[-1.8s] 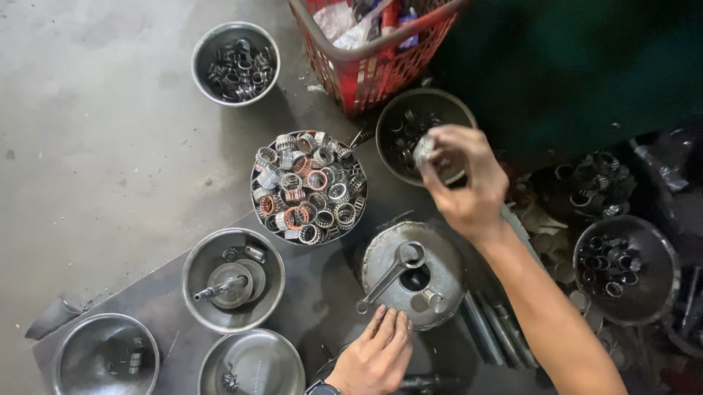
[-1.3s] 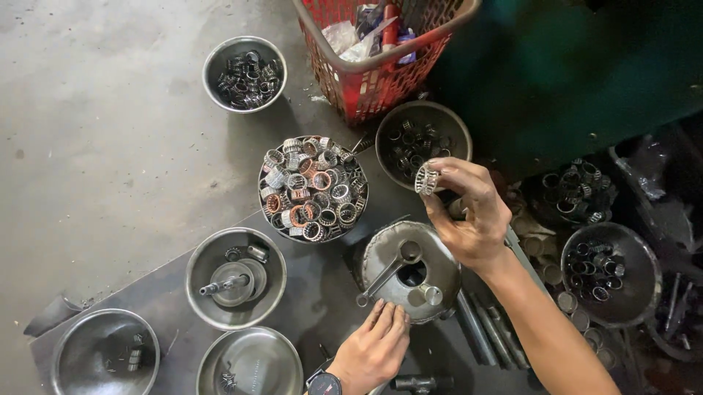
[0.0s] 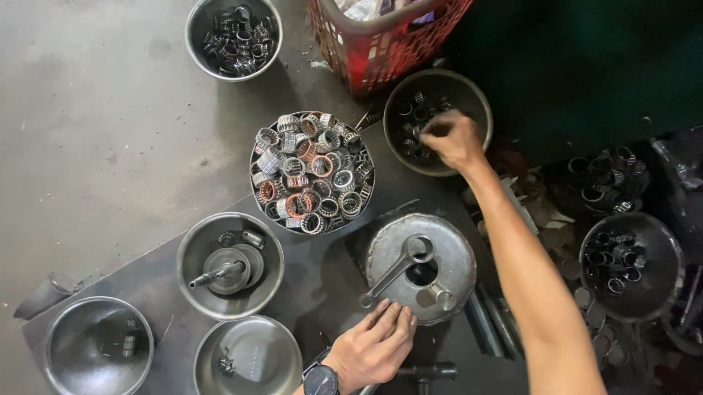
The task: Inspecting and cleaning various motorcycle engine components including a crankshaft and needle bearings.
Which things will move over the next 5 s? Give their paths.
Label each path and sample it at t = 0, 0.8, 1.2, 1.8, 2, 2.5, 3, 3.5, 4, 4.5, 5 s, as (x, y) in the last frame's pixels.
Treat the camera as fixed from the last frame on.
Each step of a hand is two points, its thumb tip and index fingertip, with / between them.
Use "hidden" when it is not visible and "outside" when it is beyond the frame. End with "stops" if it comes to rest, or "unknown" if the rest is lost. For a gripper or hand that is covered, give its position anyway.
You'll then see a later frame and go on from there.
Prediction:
silver needle bearing cage: (423, 133) (469, 199) outside outside outside (187, 390) (201, 389) (200, 386) (192, 386) (205, 375) (189, 384)
left hand: (401, 336)/(411, 318) (404, 347)/(413, 325) outside/(249, 393) outside outside outside/(193, 385) outside/(207, 387) outside/(207, 384) outside/(198, 380) (203, 394)/(207, 378) outside/(193, 380)
right hand: (424, 137)/(428, 131) (452, 214)/(493, 189) outside outside outside (222, 376)/(223, 368) outside/(220, 390) (218, 377)/(226, 368) (226, 377)/(226, 368) (216, 373)/(222, 369) (237, 374)/(241, 360)

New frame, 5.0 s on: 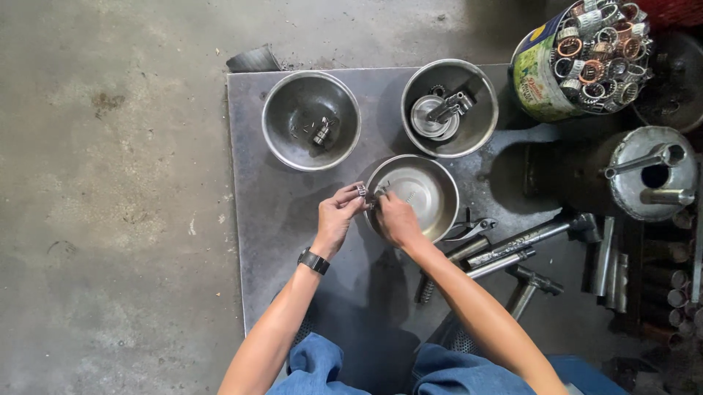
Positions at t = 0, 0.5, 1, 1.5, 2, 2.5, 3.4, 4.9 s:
silver needle bearing cage: (362, 191) (375, 193) (383, 193) (362, 190) (373, 192) (379, 194) (385, 196) (388, 192)
black-handled pliers: (475, 228) (475, 228) (475, 228) (475, 228) (475, 228) (475, 228) (475, 228) (479, 197)
left hand: (361, 198)/(365, 190) (374, 201)/(378, 193) (382, 205)/(386, 196) (361, 194)/(364, 189) (372, 200)/(376, 191) (377, 207)/(382, 197) (382, 207)/(389, 196) (381, 193)/(389, 188)
right hand: (378, 211)/(384, 203) (397, 196)/(394, 186) (388, 199)/(388, 192) (374, 214)/(377, 209) (394, 196)/(390, 192) (384, 198)/(384, 194) (388, 199)/(392, 189) (541, 184)/(471, 170)

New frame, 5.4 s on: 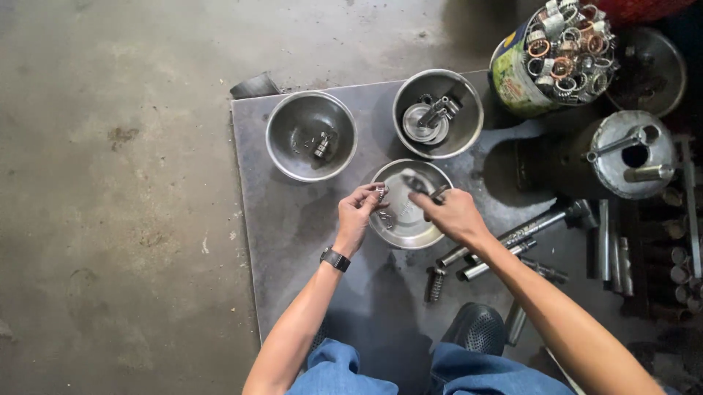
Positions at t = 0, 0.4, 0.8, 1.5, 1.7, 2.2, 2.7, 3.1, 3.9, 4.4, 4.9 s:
silver needle bearing cage: (381, 191) (387, 191) (388, 190) (384, 187) (384, 187) (383, 187) (388, 187) (360, 186) (383, 191) stops
black-handled pliers: (423, 188) (410, 200) (412, 199) (407, 198) (407, 198) (409, 198) (443, 198) (476, 199) stops
left hand: (376, 193)/(383, 195) (384, 193)/(390, 191) (387, 192)/(391, 191) (384, 189)/(386, 190) (383, 187)/(385, 188) (384, 185)/(385, 185) (385, 182)/(387, 187) (360, 187)/(362, 188) (380, 198)/(384, 190) stops
right hand: (419, 198)/(428, 210) (413, 209)/(415, 199) (412, 208)/(415, 197) (407, 206)/(419, 205) (407, 207)/(419, 205) (409, 207)/(422, 205) (442, 201)/(444, 193) (418, 205)/(423, 185) (398, 195)/(396, 190) (391, 192)/(392, 190) (391, 194)/(392, 196)

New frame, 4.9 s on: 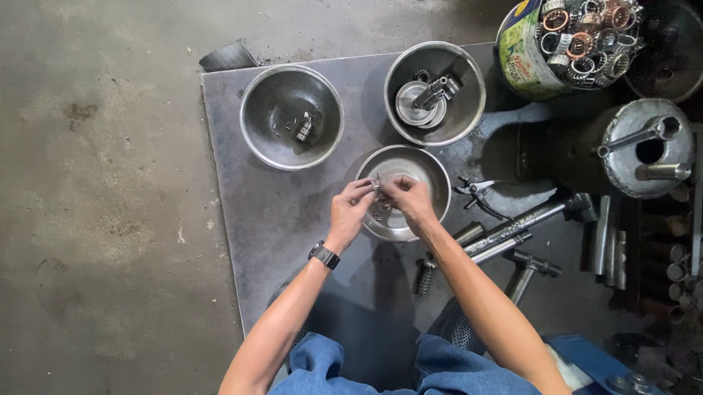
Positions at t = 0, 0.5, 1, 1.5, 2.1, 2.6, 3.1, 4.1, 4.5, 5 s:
silver needle bearing cage: (375, 184) (352, 179) (371, 186) (375, 185) (380, 185) (369, 181) (363, 179) (383, 193) (382, 200) (371, 181)
left hand: (371, 194)/(376, 184) (350, 185)/(353, 177) (368, 193)/(373, 185) (372, 196)/(379, 187) (376, 197)/(382, 186) (369, 191)/(375, 180) (360, 187)/(365, 178) (380, 204)/(386, 193) (377, 214)/(386, 207) (372, 191)/(375, 181)
right hand: (382, 186)/(384, 187) (373, 201)/(377, 194) (384, 190)/(380, 185) (387, 187)/(392, 187) (386, 183)/(388, 179) (388, 189)/(394, 185) (382, 208)/(386, 200) (387, 196)/(391, 187) (383, 205)/(388, 198) (393, 215)/(399, 211)

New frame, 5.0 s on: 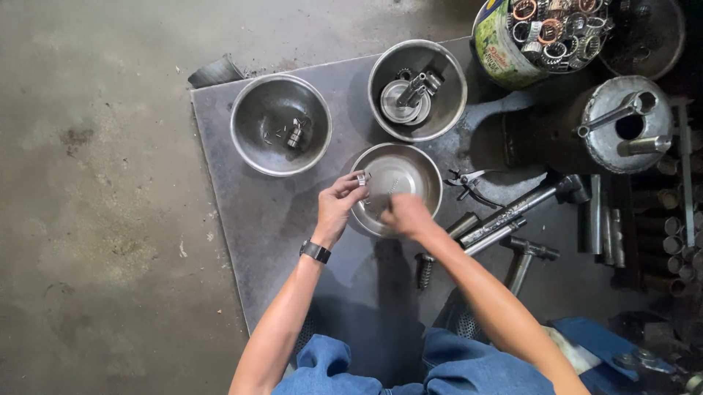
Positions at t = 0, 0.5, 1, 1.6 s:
silver needle bearing cage: (361, 179) (378, 187) (386, 181) (378, 179)
black-handled pliers: (465, 182) (465, 182) (465, 182) (408, 191)
left hand: (363, 188)/(366, 178) (377, 200)/(381, 187) (386, 195)/(391, 184) (372, 180)/(379, 179)
right hand: (387, 211)/(393, 207) (382, 190)/(385, 182) (470, 191)/(476, 161) (410, 200)/(418, 194)

